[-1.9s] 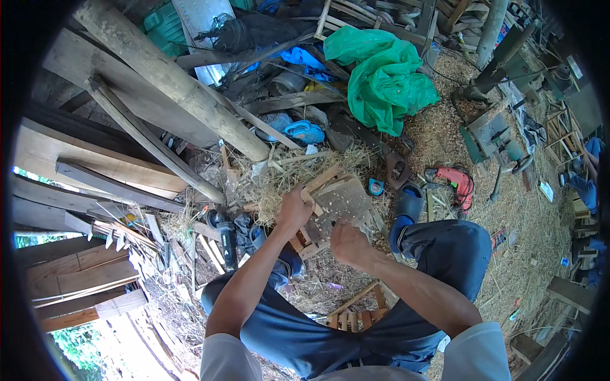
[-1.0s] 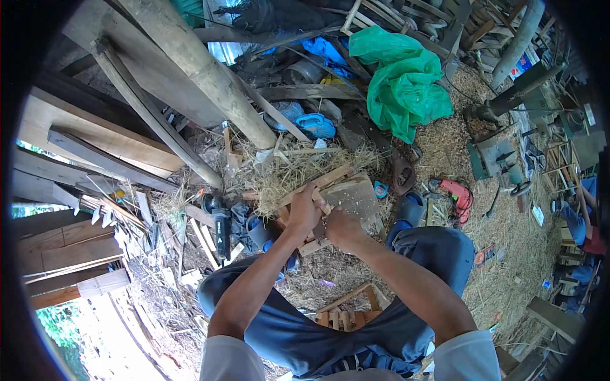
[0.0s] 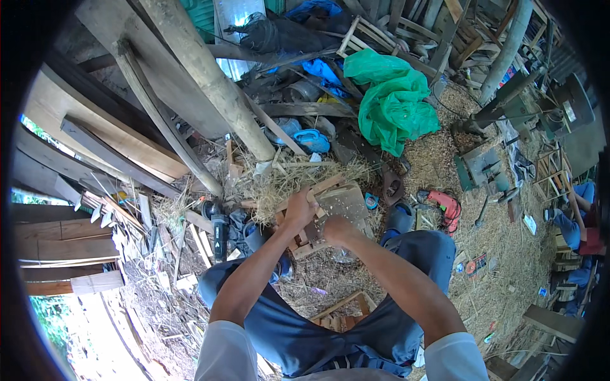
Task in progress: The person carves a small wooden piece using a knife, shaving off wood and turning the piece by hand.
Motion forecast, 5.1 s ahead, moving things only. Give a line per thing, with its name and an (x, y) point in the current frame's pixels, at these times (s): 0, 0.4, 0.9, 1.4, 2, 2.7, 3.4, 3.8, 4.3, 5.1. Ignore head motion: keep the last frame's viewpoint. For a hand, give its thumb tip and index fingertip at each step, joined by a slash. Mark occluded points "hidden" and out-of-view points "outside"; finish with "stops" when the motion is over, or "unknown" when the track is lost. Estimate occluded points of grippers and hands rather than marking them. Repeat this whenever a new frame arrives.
small notched wooden piece: (315, 205) (315, 205) (318, 202) (319, 202) (313, 206) (311, 203) (324, 203) (324, 204) (314, 196) (314, 158)
black-handled knife: (323, 220) (319, 221) (324, 217) (324, 217) (324, 224) (325, 217) (327, 210) (330, 205) (332, 187) (365, 99)
left hand: (316, 204)/(309, 188) (314, 203)/(307, 187) (317, 201)/(313, 187) (316, 201)/(312, 185) (312, 206)/(306, 187) (317, 203)/(307, 187) (321, 196)/(318, 182) (323, 195)/(321, 181) (310, 200)/(311, 189) (313, 174)/(304, 179)
right hand: (329, 235)/(330, 233) (326, 230)/(328, 226) (330, 223)/(332, 220) (332, 217)/(335, 213) (331, 237)/(333, 235) (319, 226)/(330, 217) (331, 215)/(334, 216) (338, 209)/(341, 205) (331, 199)/(337, 198) (353, 146)/(351, 149)

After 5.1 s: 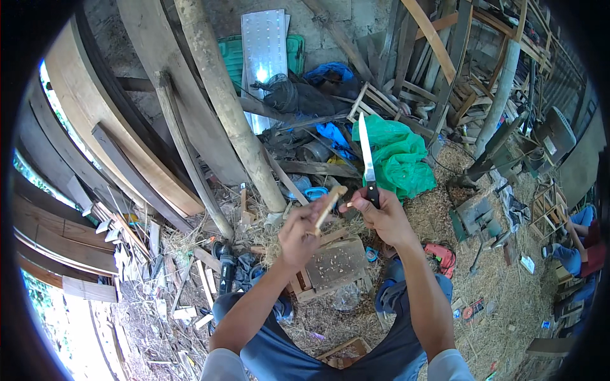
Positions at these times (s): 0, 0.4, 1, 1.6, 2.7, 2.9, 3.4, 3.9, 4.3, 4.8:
small notched wooden piece: (327, 209) (331, 213) (342, 212) (333, 213) (331, 204) (326, 201) (319, 221) (319, 256) stops
black-handled knife: (368, 164) (363, 167) (373, 162) (336, 225) (335, 221) (363, 177) (351, 220) (335, 266) (330, 268) (326, 263)
left hand: (325, 222)/(318, 224) (327, 221)/(319, 227) (321, 211)/(326, 207) (325, 208)/(333, 219) (324, 199)/(331, 208) (325, 200)/(323, 203) (317, 214)/(316, 214) (313, 249)/(312, 245) (314, 252)/(314, 246) (318, 253)/(318, 249)
right hand: (357, 200)/(356, 203) (353, 198)/(349, 188) (354, 196)/(354, 187) (353, 225)/(359, 218) (343, 221)/(346, 219) (348, 198)/(352, 195) (350, 239)/(351, 233) (340, 282)/(342, 274) (335, 283)/(338, 276) (333, 277)/(335, 272)

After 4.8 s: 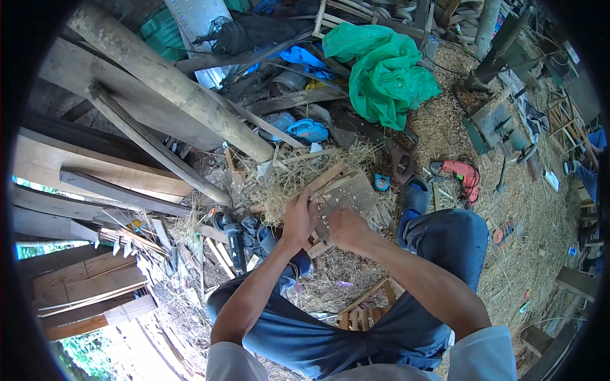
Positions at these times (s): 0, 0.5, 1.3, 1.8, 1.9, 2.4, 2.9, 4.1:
right hand: (337, 227)/(339, 219) (331, 226)/(336, 210) (332, 226)/(336, 219) (325, 223)/(331, 215) (317, 219)/(328, 213) (322, 210)/(328, 209) (324, 232)/(328, 219) (321, 215)/(327, 213)

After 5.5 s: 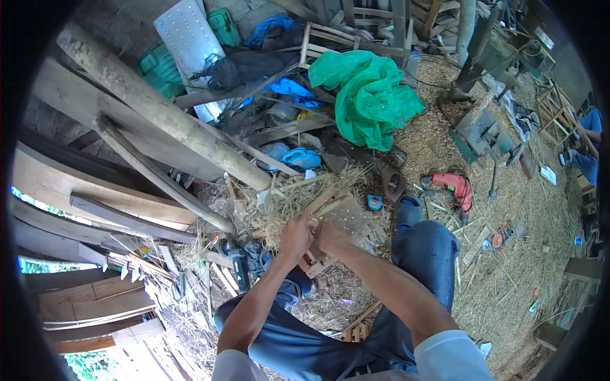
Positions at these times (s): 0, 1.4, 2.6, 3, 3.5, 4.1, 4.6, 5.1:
small notched wooden piece: (312, 224) (271, 175) (276, 189) (283, 194) (292, 211) (286, 193) (294, 193) (289, 195)
black-handled knife: hidden (296, 135) (285, 142) (275, 154) (289, 168) (295, 140) (305, 133) (307, 133)
left hand: (306, 226)/(307, 211) (254, 177)/(260, 183) (273, 183)/(264, 158) (277, 187)/(275, 162) (288, 201)/(288, 177) (291, 205)/(290, 182) (290, 202)/(303, 184) (281, 191)/(307, 190)
right hand: (317, 230)/(322, 231) (303, 170)/(301, 166) (302, 168)/(284, 145) (307, 184)/(281, 147) (308, 194)/(295, 163) (285, 172)/(292, 169) (295, 172)/(301, 167) (297, 168)/(298, 160)

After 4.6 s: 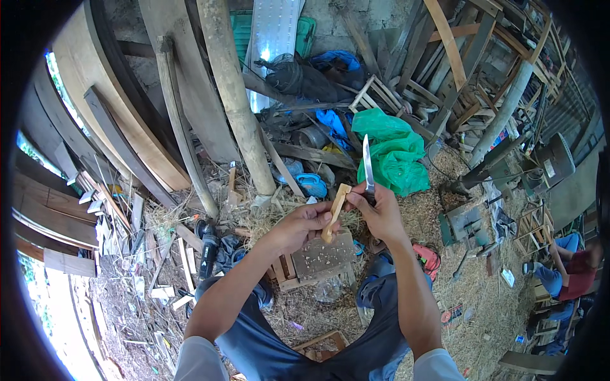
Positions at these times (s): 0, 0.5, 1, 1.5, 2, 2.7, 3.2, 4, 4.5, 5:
small notched wooden piece: (335, 211) (333, 211) (333, 194) (312, 189) (316, 190) (324, 200) (316, 197) (308, 242) stops
black-handled knife: (368, 171) (370, 172) (379, 167) (340, 189) (347, 183) (351, 179) (358, 183) (326, 251) stops
left hand: (332, 217)/(341, 208) (329, 205)/(348, 213) (318, 198)/(329, 200) (307, 186)/(313, 185) (314, 189)/(317, 188) (324, 203)/(324, 198) (318, 204)/(317, 193) (299, 253)/(295, 250) (301, 248)/(299, 248) (303, 248)/(301, 247)
right hand: (347, 196)/(350, 194) (351, 193)/(351, 188) (358, 187)/(361, 188) (329, 212)/(335, 215) (339, 209)/(337, 205) (338, 207)/(338, 216) (337, 213)/(339, 207) (325, 259)/(331, 260) (322, 263)/(330, 264) (317, 262)/(324, 262)

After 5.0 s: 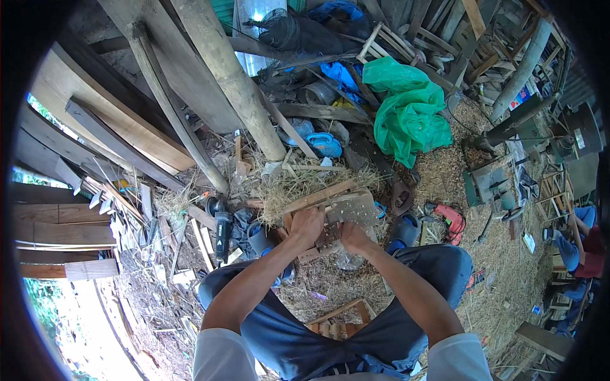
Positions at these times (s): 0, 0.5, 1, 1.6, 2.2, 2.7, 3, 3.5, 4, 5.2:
small notched wooden piece: (326, 210) (327, 165) (344, 177) (346, 182) (346, 184) (347, 178) (345, 176) (345, 185) (335, 175) (319, 172)
black-handled knife: (340, 220) (364, 146) (367, 133) (370, 125) (386, 121) (384, 124) (373, 132) (377, 126) (369, 130) (382, 129)
left hand: (317, 219)/(315, 217) (320, 179)/(320, 181) (343, 173)/(341, 167) (340, 175)/(343, 173) (341, 177)/(344, 175) (346, 182)/(342, 175) (341, 183)/(338, 170) (339, 180)/(333, 162) (320, 162)/(314, 143) (311, 160)/(333, 151)
right hand: (334, 231)/(342, 230) (360, 171)/(366, 174) (358, 168)/(360, 164) (361, 160)/(360, 160) (373, 155)/(370, 154) (366, 166)/(369, 158) (361, 177)/(364, 167) (363, 171)/(363, 161) (362, 174)/(360, 166) (365, 162)/(362, 149)

